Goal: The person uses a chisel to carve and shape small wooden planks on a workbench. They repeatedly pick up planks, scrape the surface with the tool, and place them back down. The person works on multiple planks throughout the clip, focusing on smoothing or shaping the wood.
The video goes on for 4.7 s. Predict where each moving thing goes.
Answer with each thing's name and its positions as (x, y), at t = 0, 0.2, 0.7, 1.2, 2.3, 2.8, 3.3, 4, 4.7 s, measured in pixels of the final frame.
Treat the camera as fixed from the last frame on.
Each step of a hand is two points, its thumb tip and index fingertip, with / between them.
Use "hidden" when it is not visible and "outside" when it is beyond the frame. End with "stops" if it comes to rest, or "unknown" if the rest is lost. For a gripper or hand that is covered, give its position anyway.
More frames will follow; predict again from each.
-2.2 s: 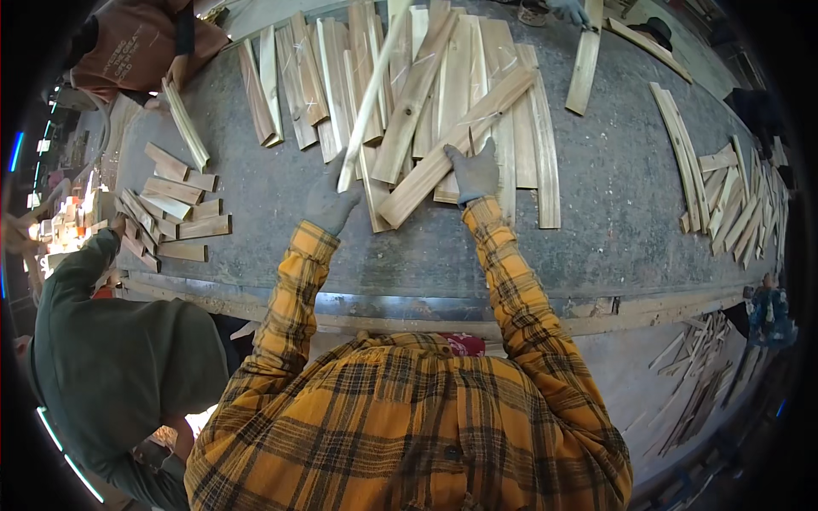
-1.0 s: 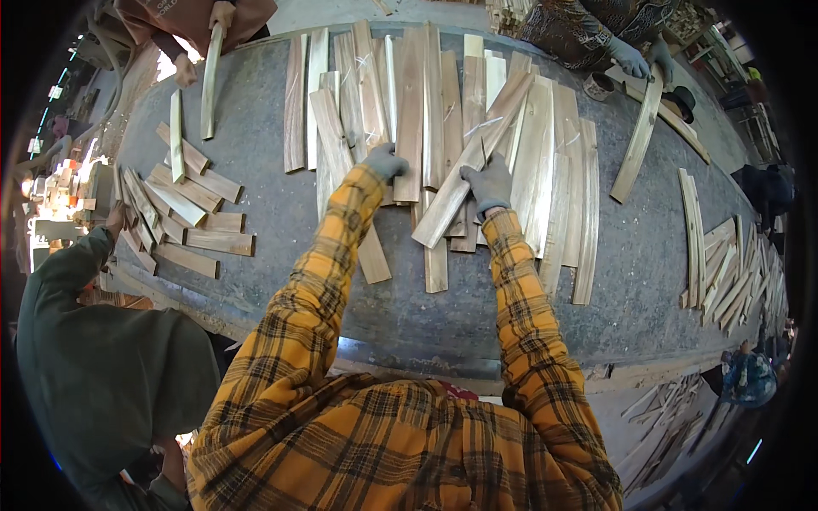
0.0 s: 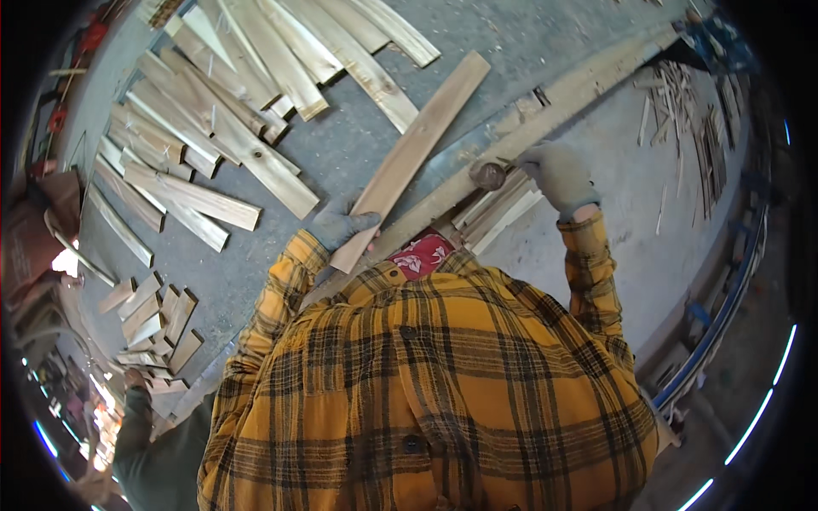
thin metal chisel: (506, 162) (488, 179) (460, 161) (424, 129) hidden (362, 106) (339, 123) (305, 149) hidden
reddish-brown wooden plank: (409, 160) (407, 134) (407, 135) (402, 139) outside stops
knotted plank with chalk squiggle: (368, 74) (368, 74) (368, 74) (368, 74) (362, 62) (330, 89) (318, 109) (302, 119) (299, 116)
left hand: (380, 217)/(378, 200) (362, 225)/(338, 182) (352, 228)/(332, 172) (349, 232)/(325, 174) (407, 108)/(390, 106) (319, 135)/(355, 123) (302, 156)/(335, 146) (309, 213)/(270, 183) (305, 206)/(267, 175)
right hand: (527, 165)/(526, 163) (502, 184)/(500, 182) (478, 171)/(474, 164) (445, 145)/(438, 136) (488, 2)/(483, 2) (403, 115)/(379, 100) (382, 131)/(353, 121) (338, 157)/(318, 144) (333, 169)/(332, 147)

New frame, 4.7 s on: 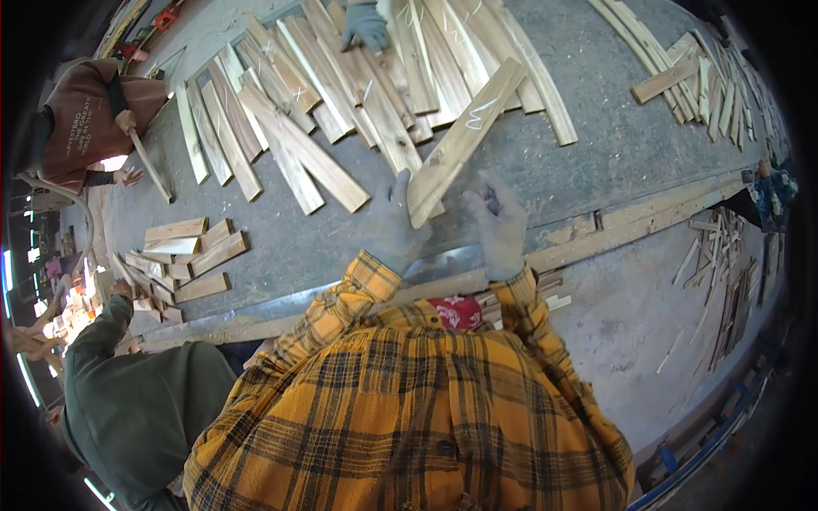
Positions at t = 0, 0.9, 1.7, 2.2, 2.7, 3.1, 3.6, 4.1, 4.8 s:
thin metal chisel: hidden (480, 109) (452, 218) (444, 238) (480, 275) (418, 262) (415, 259) hidden hidden
knotted plank with chalk squiggle: (464, 141) (634, 11) stops
pale plank with end knot: (473, 51) (456, 39) (446, 125) (455, 139) (456, 187) (454, 181) (451, 181) (575, 111) (623, 26)
left hand: (427, 218)/(407, 174) (461, 94)/(467, 108) (421, 142)/(450, 155) (427, 156)/(456, 171) (422, 229)/(432, 224) (421, 221)/(432, 212) (418, 226)/(426, 219) (495, 191)/(492, 162) (407, 75)/(386, 49)
right hand: (468, 199)/(475, 180) (476, 123)/(493, 97) (485, 254)/(469, 227) (468, 269)/(457, 246) (483, 287)/(480, 273) (443, 289)/(431, 270) (440, 287)/(433, 265) (577, 158)/(573, 155) (418, 58)/(440, 37)

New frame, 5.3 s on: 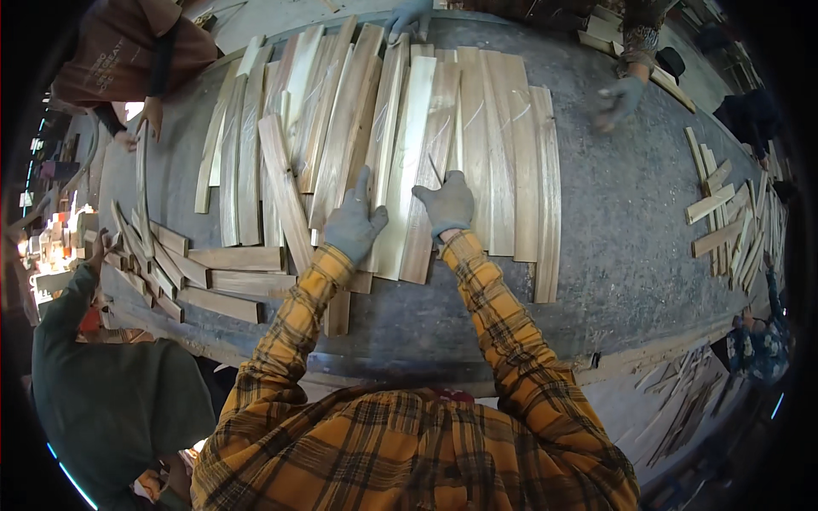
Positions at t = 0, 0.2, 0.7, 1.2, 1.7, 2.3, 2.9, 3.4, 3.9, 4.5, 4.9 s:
thin metal chisel: (435, 170) (423, 170) hidden hidden hidden hidden (643, 303) (630, 292) (615, 281) (592, 260) (577, 248)
tan wooden plank: (431, 172) (420, 179) (661, 236) (659, 258) (659, 258) (659, 258) (659, 258) (659, 258) (659, 258) (659, 258) hidden
cream-white wooden plank: (406, 166) (406, 166) (398, 141) (606, 202) (658, 184) stops
light brown wooden plank: (521, 166) (521, 166) (521, 166) (521, 166) (509, 147) (500, 200) (602, 234) (666, 237) stops
light brown wooden plank: (500, 153) (500, 153) (500, 153) (500, 153) (500, 153) (500, 153) (500, 153) (500, 153) (584, 208) (678, 185) (678, 185)
pale-edged plank with chalk stroke: (477, 147) (477, 147) (477, 147) (477, 147) (477, 147) (477, 147) (451, 154) (452, 153) (441, 148) (464, 206) (655, 213)
left hand: (381, 210)/(361, 169) (320, 206)/(311, 191) (395, 261)/(382, 227) (451, 270)/(435, 249) (406, 238)/(408, 216) (457, 270)/(452, 255) (453, 252)/(468, 231) (455, 261)/(466, 236) (465, 258)/(460, 225) (462, 316)/(476, 284) (442, 239)/(421, 201)
right hand: (421, 187)/(448, 178) (418, 189)/(440, 181) (668, 224)/(672, 221) (611, 235)/(609, 229) (515, 228)/(518, 215) (517, 262)/(506, 253) (621, 304)/(625, 290) (543, 222)/(553, 222) (585, 274)/(585, 262) (485, 253)/(480, 237) (650, 249)/(662, 243)

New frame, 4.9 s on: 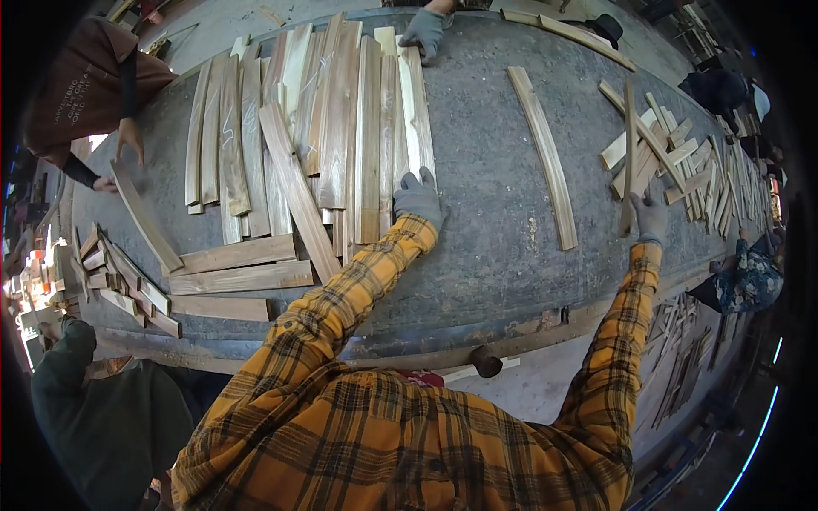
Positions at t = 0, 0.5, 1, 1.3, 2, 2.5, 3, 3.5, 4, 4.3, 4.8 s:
thin metal chisel: (566, 198) (548, 190) (559, 202) (566, 210) (586, 234) (503, 354) (465, 364) (427, 329) (421, 307) (418, 308) (453, 233)
long grain-striped plank: (547, 156) (525, 172) (249, 215) (202, 127) (225, 122) (225, 122) hidden hidden hidden hidden hidden
plank with chalk loop: hidden (381, 155) (381, 155) (380, 149) (554, 172) (444, 288) (433, 326) (428, 306) (420, 311) (420, 315) (536, 270)
left hand: (442, 207)/(418, 175) (324, 138)/(299, 107) (254, 200)/(245, 185) (245, 164)/(226, 156) (403, 228)/(386, 198) (404, 330)/(421, 300) (389, 338)/(402, 319) (383, 300)/(405, 314) (377, 299)/(401, 311) (378, 301)/(402, 312) (471, 307)/(467, 284)
right hand: (628, 195)/(637, 190) (529, 213)/(537, 209) (295, 267)/(326, 230) (376, 195)/(395, 189) (551, 242)/(544, 231) (502, 370)/(505, 358) (469, 376)/(468, 376) (441, 349)/(442, 337) (436, 334)/(434, 314) (433, 336)/(431, 317) (547, 286)/(542, 279)

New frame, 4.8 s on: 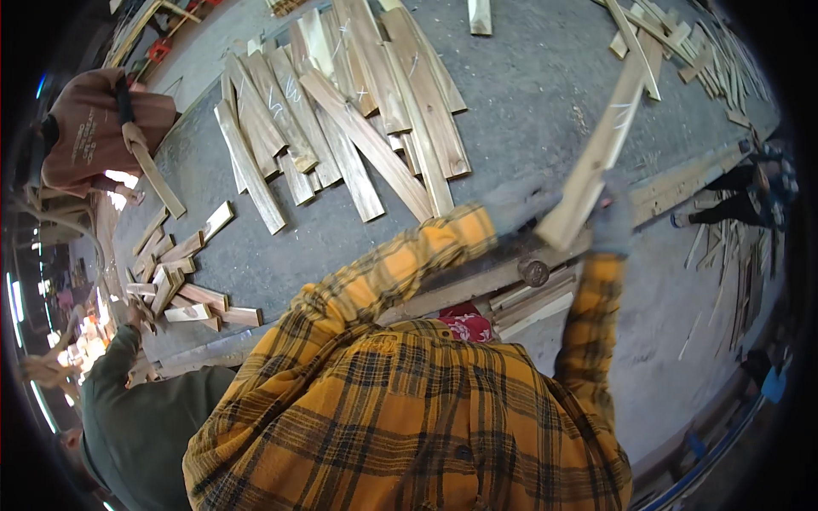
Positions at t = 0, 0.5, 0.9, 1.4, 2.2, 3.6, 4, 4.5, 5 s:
thin metal chisel: (510, 139) (517, 78) hidden hidden (420, 201) (531, 299) (499, 266) (468, 240) (458, 244)
plank with chalk loop: (598, 147) (647, 68) (647, 68) (647, 68) (647, 68) hidden hidden hidden hidden
tan plank with dark knot: (428, 96) (405, 89) (250, 100) (254, 129) stops
narrow whitish plank: (249, 166) (249, 166) (249, 166) (235, 143) (225, 175) stops
yellowish plank with two knots: (419, 134) (419, 134) (419, 134) (457, 131) (419, 195) (494, 210) stops
left hand: (548, 204)/(536, 188) (420, 153)/(410, 130) (287, 152)/(273, 144) (263, 165)/(237, 154) (384, 218)/(417, 229) (432, 287)/(425, 240) (434, 281)/(423, 236) (435, 283)/(421, 238) (435, 283)/(418, 226)
right hand: (612, 174)/(605, 170) (499, 88)/(502, 87) (382, 108)/(411, 77) (460, 208)/(480, 183) (453, 221)/(438, 200) (539, 308)/(541, 310) (515, 288)/(515, 281) (480, 265)/(481, 249) (474, 265)/(472, 252)

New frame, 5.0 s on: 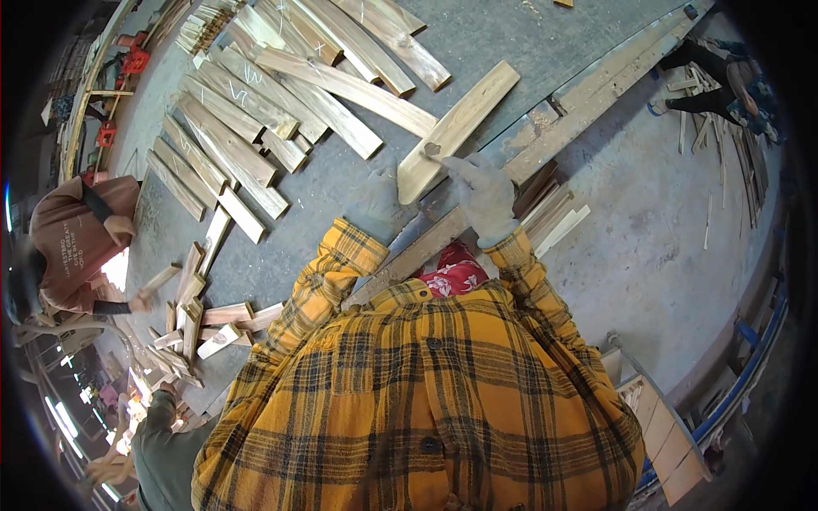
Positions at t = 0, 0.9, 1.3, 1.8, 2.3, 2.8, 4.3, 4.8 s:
thin metal chisel: (433, 157) (462, 137) (478, 127) (462, 133) (463, 140) hidden (423, 65) (513, 1)
yellowish plank with two knots: (458, 132) (524, 21) (481, 41) (473, 58) (470, 63) outside outside outside
pinkish knotted plank: (406, 45) (406, 45) (406, 45) (406, 45) (406, 45) (406, 45) (401, 111) (418, 106)
left hand: (426, 200)/(391, 157) (458, 78)/(472, 80) (452, 82)/(475, 95) (438, 98)/(462, 109) (434, 102)/(457, 110) (489, 59)/(496, 68) (400, 197)/(401, 166) (415, 186)/(415, 142)
right hand: (456, 171)/(449, 159) (527, 45)/(530, 49) (510, 145)/(499, 120) (492, 163)/(478, 136) (487, 165)/(473, 143) (555, 20)/(549, 25) (463, 82)/(438, 61) (419, 127)/(418, 121)

